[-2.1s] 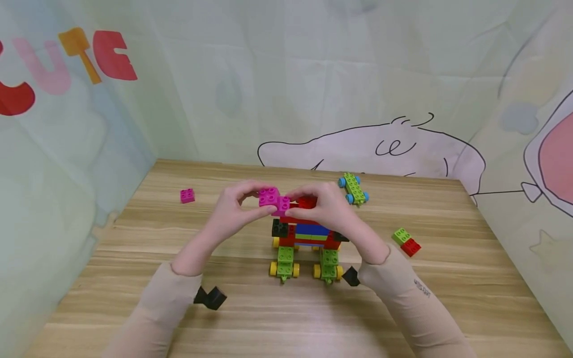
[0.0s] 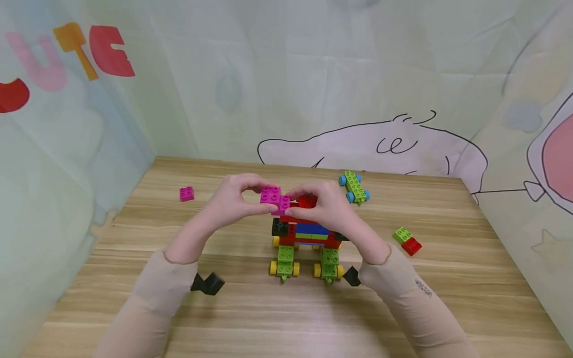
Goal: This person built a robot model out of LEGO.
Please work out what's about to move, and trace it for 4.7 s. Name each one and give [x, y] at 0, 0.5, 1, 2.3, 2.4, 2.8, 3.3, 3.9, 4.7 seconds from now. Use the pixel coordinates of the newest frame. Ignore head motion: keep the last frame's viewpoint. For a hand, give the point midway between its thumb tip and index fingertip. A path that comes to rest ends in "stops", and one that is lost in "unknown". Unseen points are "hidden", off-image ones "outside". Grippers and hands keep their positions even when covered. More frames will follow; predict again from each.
left hand: [267, 198] [268, 198] [268, 199] [269, 196] [269, 196] [269, 196] [269, 197] [268, 199] [256, 195]

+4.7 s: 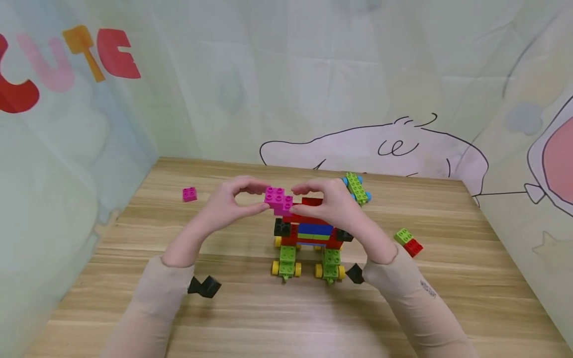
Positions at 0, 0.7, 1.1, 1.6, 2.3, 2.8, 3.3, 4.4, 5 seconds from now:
pink 2x2 brick: [189, 194] [189, 194] [189, 194] [189, 194] [189, 194] [189, 194] [188, 195] [241, 159] [322, 187]
left hand: [259, 196] [214, 179] [187, 172] [174, 179] [182, 190] [183, 191] [183, 192] [234, 158] [312, 186]
right hand: [281, 201] [275, 197] [283, 198] [298, 199] [303, 205] [303, 205] [304, 204] [307, 199] [327, 189]

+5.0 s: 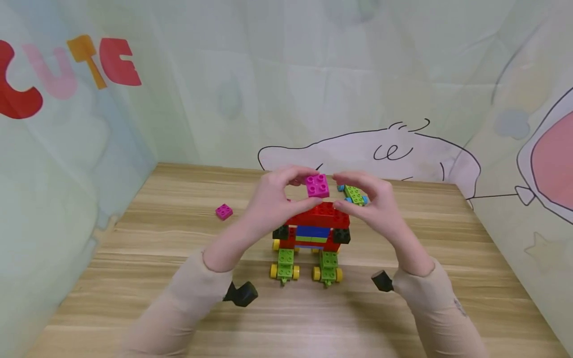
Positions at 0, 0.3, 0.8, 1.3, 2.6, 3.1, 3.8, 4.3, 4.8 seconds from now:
pink 2x2 brick: [317, 186] [332, 192] [342, 199] [351, 197] [355, 208] [354, 210] stops
left hand: [309, 188] [323, 195] [332, 199] [335, 197] [331, 208] stops
right hand: [324, 191] [330, 194] [338, 200] [346, 197] [341, 209] [340, 212] stops

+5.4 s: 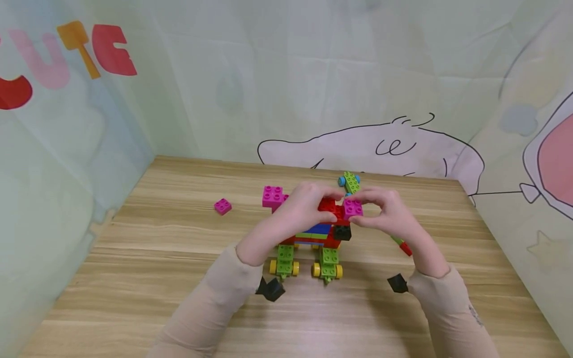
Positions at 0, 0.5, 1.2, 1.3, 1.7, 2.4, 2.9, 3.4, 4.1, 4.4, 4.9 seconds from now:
pink 2x2 brick: [223, 207] [223, 207] [223, 207] [223, 207] [223, 207] [223, 207] [222, 206] [222, 206] [234, 168] [260, 157] [318, 170]
left hand: [330, 206] [334, 206] [259, 161] [243, 156] [215, 171] [216, 192] [217, 203] [215, 207] [224, 168] [249, 158] [306, 169]
right hand: [336, 210] [336, 209] [336, 210] [337, 210] [339, 209] [340, 210] [340, 210] [340, 210] [339, 208] [340, 202] [344, 187]

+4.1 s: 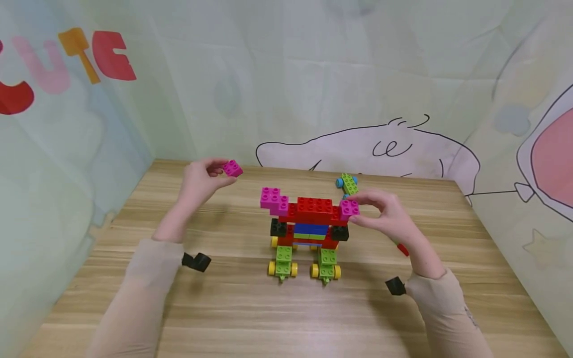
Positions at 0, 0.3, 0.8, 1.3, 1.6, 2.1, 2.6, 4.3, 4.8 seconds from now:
pink 2x2 brick: [233, 169] [258, 157] [314, 169] [349, 191] [353, 194] [357, 193] [359, 198] [364, 203] [362, 203]
left hand: [223, 170] [247, 160] [304, 170] [337, 192] [340, 194] [340, 194] [343, 197] [337, 206] [337, 206]
right hand: [337, 209] [338, 202] [341, 188] [342, 189] [343, 193] [347, 193] [348, 199] [350, 205] [348, 204]

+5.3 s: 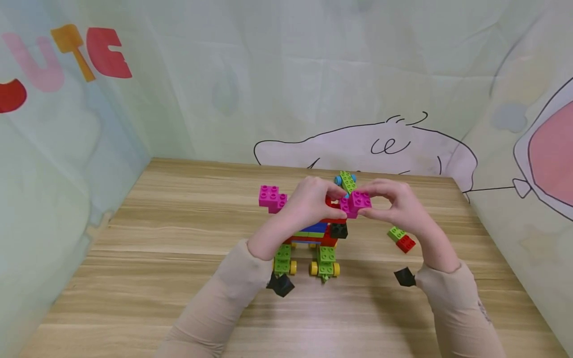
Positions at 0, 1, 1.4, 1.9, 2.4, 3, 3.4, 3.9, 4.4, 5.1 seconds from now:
left hand: [335, 204] [336, 204] [336, 204] [336, 204] [336, 204] [336, 204] [336, 204] [336, 205] [311, 195] [298, 203]
right hand: [346, 202] [346, 203] [346, 203] [345, 204] [345, 203] [345, 203] [346, 202] [350, 202] [378, 199] [392, 221]

